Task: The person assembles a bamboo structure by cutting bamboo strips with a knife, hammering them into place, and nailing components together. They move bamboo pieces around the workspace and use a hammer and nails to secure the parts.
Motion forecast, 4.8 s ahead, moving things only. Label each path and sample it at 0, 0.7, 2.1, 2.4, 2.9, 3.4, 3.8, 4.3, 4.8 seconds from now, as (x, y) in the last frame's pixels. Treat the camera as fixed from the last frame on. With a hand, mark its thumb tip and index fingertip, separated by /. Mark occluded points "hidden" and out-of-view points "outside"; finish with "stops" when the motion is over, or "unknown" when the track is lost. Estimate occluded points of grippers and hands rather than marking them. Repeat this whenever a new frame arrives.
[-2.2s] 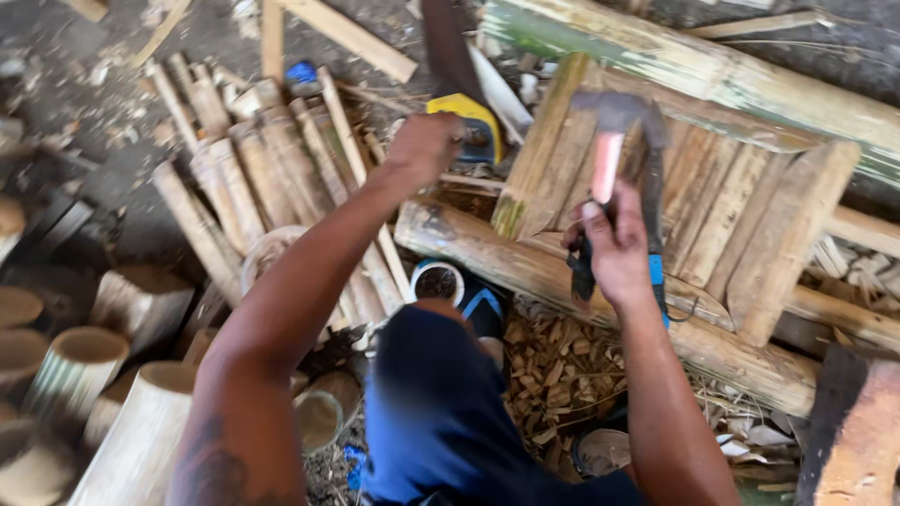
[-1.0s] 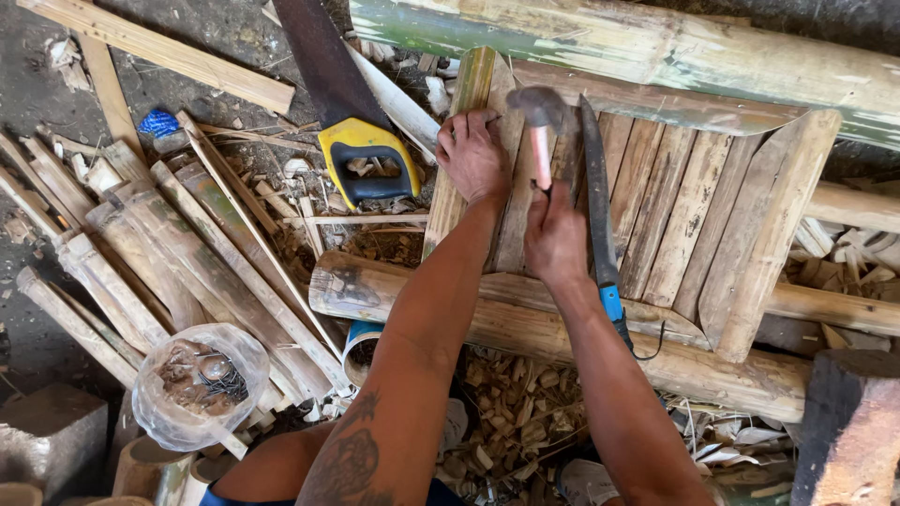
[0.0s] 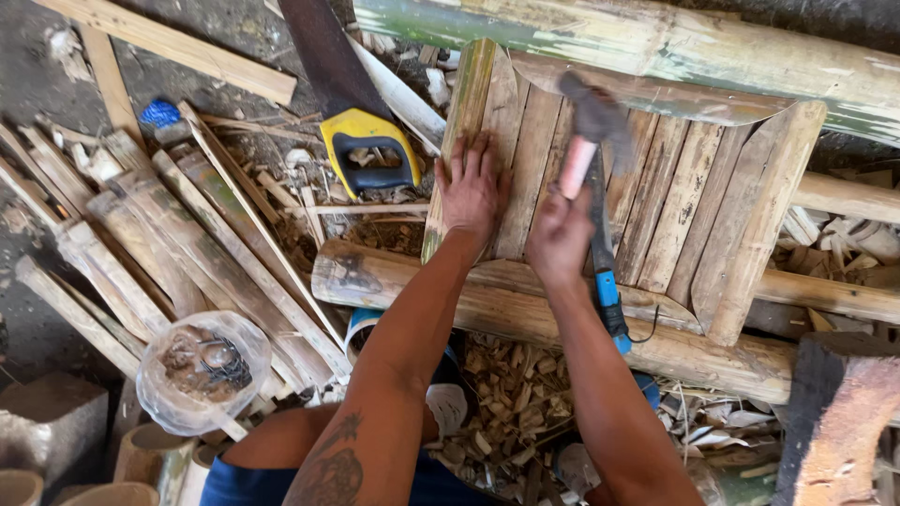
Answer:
claw hammer with pink handle: (578, 157) (559, 152) (551, 147) (517, 143) (446, 232) (346, 312) (358, 310) (518, 267) (542, 269)
left hand: (507, 174)/(490, 139) (507, 173)/(493, 138) (501, 203)/(487, 160) (501, 208)/(488, 164) (321, 227)/(317, 227) (243, 341)/(240, 330) (215, 364)/(211, 355) (417, 233)/(411, 212) (475, 226)/(483, 203)
right hand: (551, 191)/(554, 181) (537, 181)/(541, 182) (527, 177)/(533, 171) (519, 179)/(526, 177) (448, 265)/(453, 265) (366, 337)/(376, 327) (375, 337)/(386, 331) (514, 300)/(513, 306) (534, 311)/(530, 310)

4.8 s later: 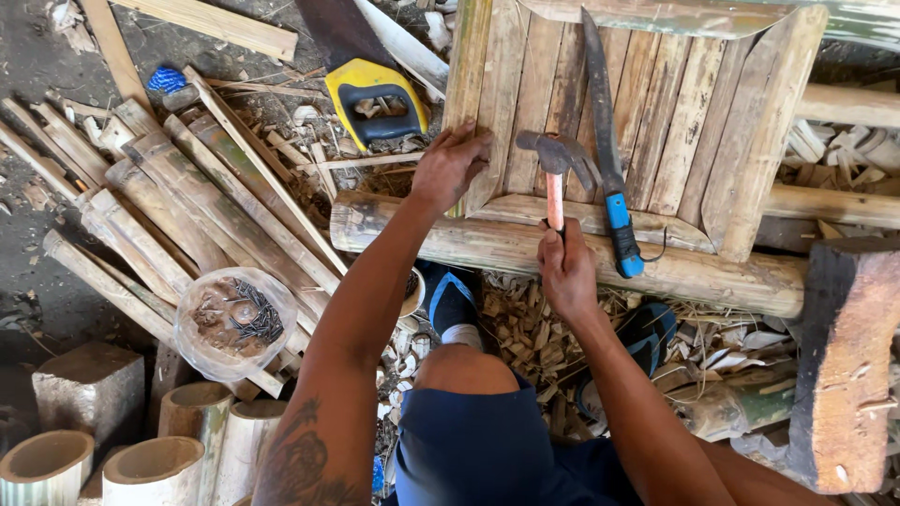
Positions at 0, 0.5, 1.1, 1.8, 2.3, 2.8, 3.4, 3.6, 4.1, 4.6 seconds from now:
claw hammer with pink handle: (554, 190) (533, 197) (576, 206) (599, 206) (525, 185) (530, 199) (521, 198) (532, 194) (607, 179) (722, 313)
long knife with blue handle: (606, 148) (606, 148) (606, 148) (606, 148) (606, 148) (606, 148) (606, 148) (606, 148) (603, 111) (795, 269)
left hand: (484, 163)/(490, 138) (484, 164)/(490, 140) (487, 205)/(442, 134) (490, 195)/(428, 138) (491, 199)/(430, 141) (490, 198)/(428, 141) (490, 199)/(428, 143) (490, 198)/(429, 139) (508, 201)/(513, 188) (518, 137)/(545, 112)
right hand: (549, 231)/(545, 233) (529, 232)/(533, 232) (548, 230)/(543, 226) (562, 225)/(554, 214) (523, 231)/(523, 227) (520, 228)/(527, 215) (512, 232)/(523, 220) (527, 230)/(538, 232) (603, 225)/(622, 207) (673, 312)/(693, 322)

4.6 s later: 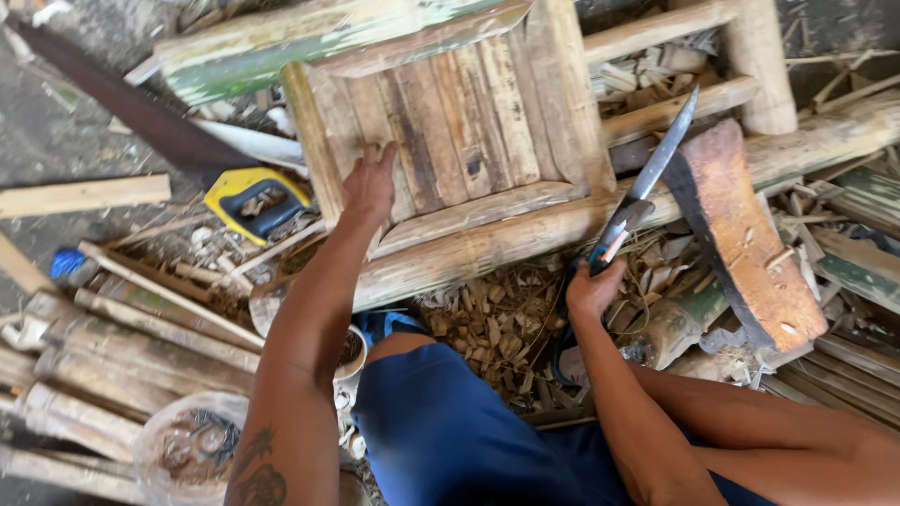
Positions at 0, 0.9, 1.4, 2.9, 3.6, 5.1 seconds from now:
claw hammer with pink handle: (616, 242) (742, 313) outside (699, 401) stops
long knife with blue handle: (647, 180) (823, 298) outside (663, 361) stops
curved orange-brown wooden block: (742, 236) (742, 236) (742, 236) (863, 312) (838, 389) (838, 389)
left hand: (377, 176)/(390, 147) (614, 186)/(611, 183) (730, 264)/(717, 256) (568, 224)/(563, 225) (552, 237)/(547, 228) (763, 233)/(747, 205)
right hand: (583, 260)/(602, 260) (715, 311)/(717, 314) (856, 257)/(883, 246) (802, 350)/(889, 282) (692, 240)/(705, 220) (857, 200)/(858, 170)

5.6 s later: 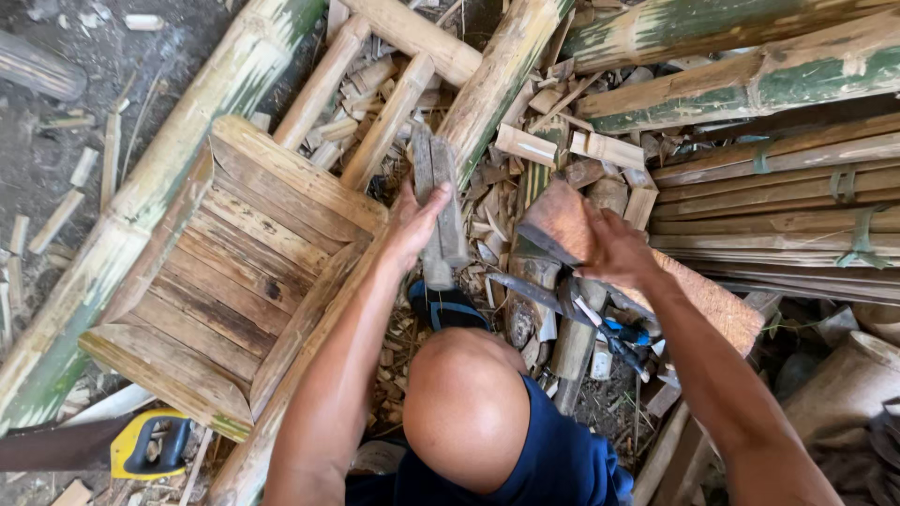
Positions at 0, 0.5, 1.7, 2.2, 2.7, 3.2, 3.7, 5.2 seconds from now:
curved orange-brown wooden block: (640, 267) (630, 205) (657, 278) stops
pair of grey sharpening stones: (437, 204) (533, 214) (675, 182) (791, 344) (773, 339) hidden hidden hidden
left hand: (450, 183)/(401, 174) (517, 168)/(537, 161) (607, 209)/(578, 125) (733, 336)/(741, 298) (515, 220)/(516, 191) (401, 266)/(406, 263) (406, 343)/(430, 338) unknown
right hand: (569, 283)/(585, 198) (664, 216)/(634, 151) (591, 265)/(608, 218) (727, 314)/(714, 305) (497, 244)/(489, 247) (342, 213)/(348, 170) (337, 218)/(395, 208) outside

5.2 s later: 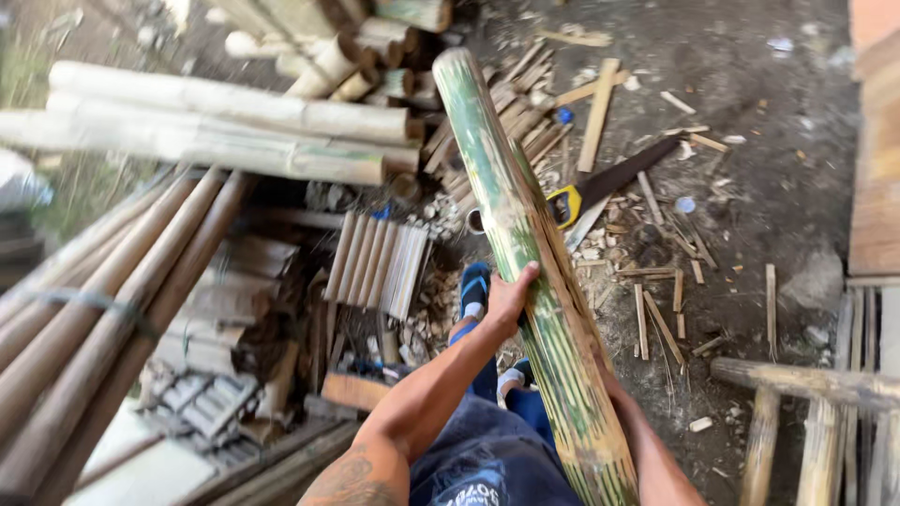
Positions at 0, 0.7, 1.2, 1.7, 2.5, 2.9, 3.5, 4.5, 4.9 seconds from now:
bamboo frame with slatted panel: (541, 274) (298, 154) (208, 133) (218, 146) (194, 131) (180, 124) (160, 169) stops
left hand: (534, 267)/(528, 267) (286, 180)/(284, 193) (265, 189)/(282, 201) (253, 205)/(273, 214) (263, 205)/(269, 219) (276, 190)/(264, 228) (406, 126)/(393, 124) (565, 27)/(562, 36) outside
right hand: (582, 332)/(567, 343) (407, 174)/(407, 204) (282, 139)/(288, 130) (458, 196)/(450, 220) (305, 185)/(317, 199) (323, 177)/(335, 178) (405, 77)/(405, 79) outside outside

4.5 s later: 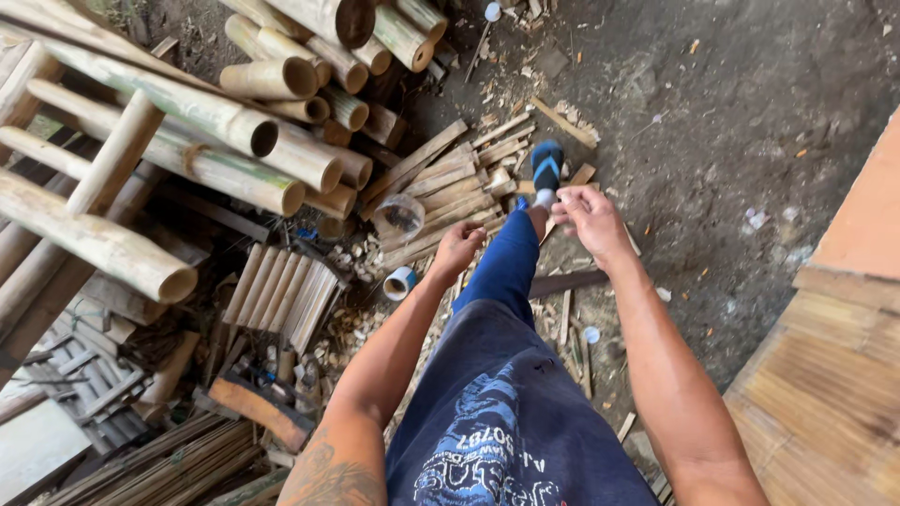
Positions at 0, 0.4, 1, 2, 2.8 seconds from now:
left hand: (483, 232)/(484, 227) (546, 23)/(540, 26) outside outside outside
right hand: (566, 197)/(559, 197) outside outside outside outside

